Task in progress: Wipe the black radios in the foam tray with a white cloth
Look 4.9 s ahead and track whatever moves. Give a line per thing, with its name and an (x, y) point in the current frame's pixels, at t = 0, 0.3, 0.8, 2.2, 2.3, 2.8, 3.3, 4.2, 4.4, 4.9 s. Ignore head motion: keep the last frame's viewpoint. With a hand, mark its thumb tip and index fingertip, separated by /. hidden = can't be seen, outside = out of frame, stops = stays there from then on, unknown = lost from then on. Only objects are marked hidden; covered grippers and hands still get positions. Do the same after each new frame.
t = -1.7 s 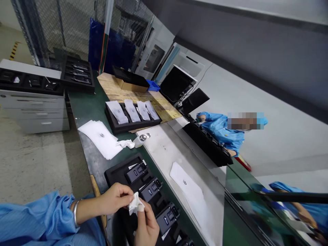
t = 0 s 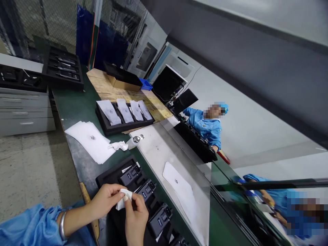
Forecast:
white wiping cloth: (124, 198) (123, 188) (140, 143) (139, 170) (137, 166) (137, 166) (161, 183) (156, 186) (171, 200) (170, 206)
left hand: (127, 193)/(129, 193) (125, 184)/(130, 183) (120, 196)/(130, 187) (120, 200)/(133, 183) (120, 200)/(133, 183) (120, 199)/(133, 183) (126, 210)/(142, 197) (130, 218)/(148, 207) (131, 217)/(149, 207) outside/(166, 234)
right hand: (127, 196)/(126, 194) (124, 193)/(125, 185) (142, 145)/(141, 142) (145, 169)/(138, 169) (145, 168)/(138, 168) (143, 167)/(137, 166) (166, 184)/(159, 181) (162, 188)/(154, 187) (180, 204)/(171, 200) (177, 212)/(168, 208)

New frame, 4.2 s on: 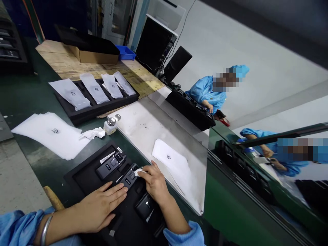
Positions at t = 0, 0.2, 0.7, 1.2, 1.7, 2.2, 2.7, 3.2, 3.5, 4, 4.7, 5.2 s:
white wiping cloth: (138, 172) (156, 182) (156, 189) (154, 188) (189, 221) (190, 232) outside (163, 234) (164, 236) (151, 205) (137, 201) (125, 180)
left hand: (110, 212)/(129, 196) (111, 211)/(129, 197) (134, 235)/(152, 218) (132, 230)/(151, 219) outside outside outside outside outside outside/(145, 229) (128, 236)/(135, 221) (119, 220)/(123, 202)
right hand: (145, 172)/(136, 173) (166, 185)/(156, 183) (164, 193)/(154, 191) (163, 191)/(153, 189) (199, 226)/(186, 220) (201, 237)/(186, 229) outside (174, 245)/(164, 230) (176, 245)/(167, 230) (160, 219)/(153, 208) (145, 204)/(137, 196) (131, 187)/(125, 180)

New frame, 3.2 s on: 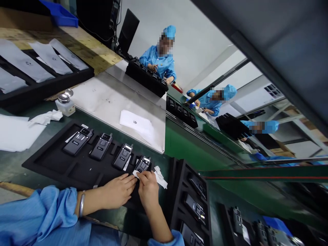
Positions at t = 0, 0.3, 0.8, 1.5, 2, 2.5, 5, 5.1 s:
white wiping cloth: (136, 174) (137, 174) (123, 159) (111, 160) (97, 151) (74, 146) hidden (152, 177)
left hand: (132, 197)/(137, 185) (132, 197)/(136, 186) (119, 190)/(122, 176) (108, 185)/(113, 174) (98, 179)/(100, 167) (69, 172)/(73, 161) (70, 172)/(78, 165) (83, 174)/(89, 171)
right hand: (144, 176)/(137, 171) (145, 175)/(139, 171) (132, 165)/(125, 161) (118, 160)/(111, 158) (103, 153)/(98, 151) (80, 147)/(74, 144) unknown

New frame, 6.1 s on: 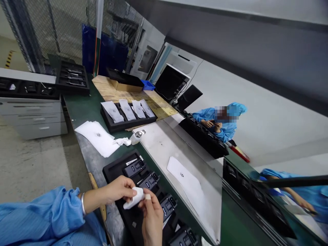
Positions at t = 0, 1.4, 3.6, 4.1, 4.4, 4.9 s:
white wiping cloth: (135, 197) (142, 204) hidden (127, 181) (128, 170) hidden
left hand: (139, 194)/(134, 194) (148, 191)/(142, 184) unknown
right hand: (146, 194)/(143, 190) (155, 203)/(149, 199) unknown

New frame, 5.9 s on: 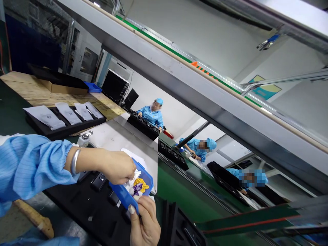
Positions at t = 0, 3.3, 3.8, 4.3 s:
white wiping cloth: (133, 179) hidden hidden (65, 193)

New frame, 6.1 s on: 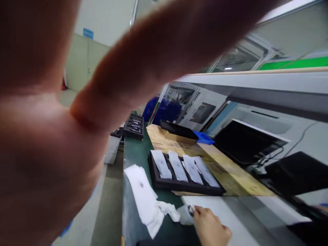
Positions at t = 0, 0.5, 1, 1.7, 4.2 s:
white wiping cloth: hidden hidden (192, 203) outside hidden
right hand: (195, 209)/(191, 207) (198, 206)/(192, 207) (196, 204)/(190, 204) outside unknown

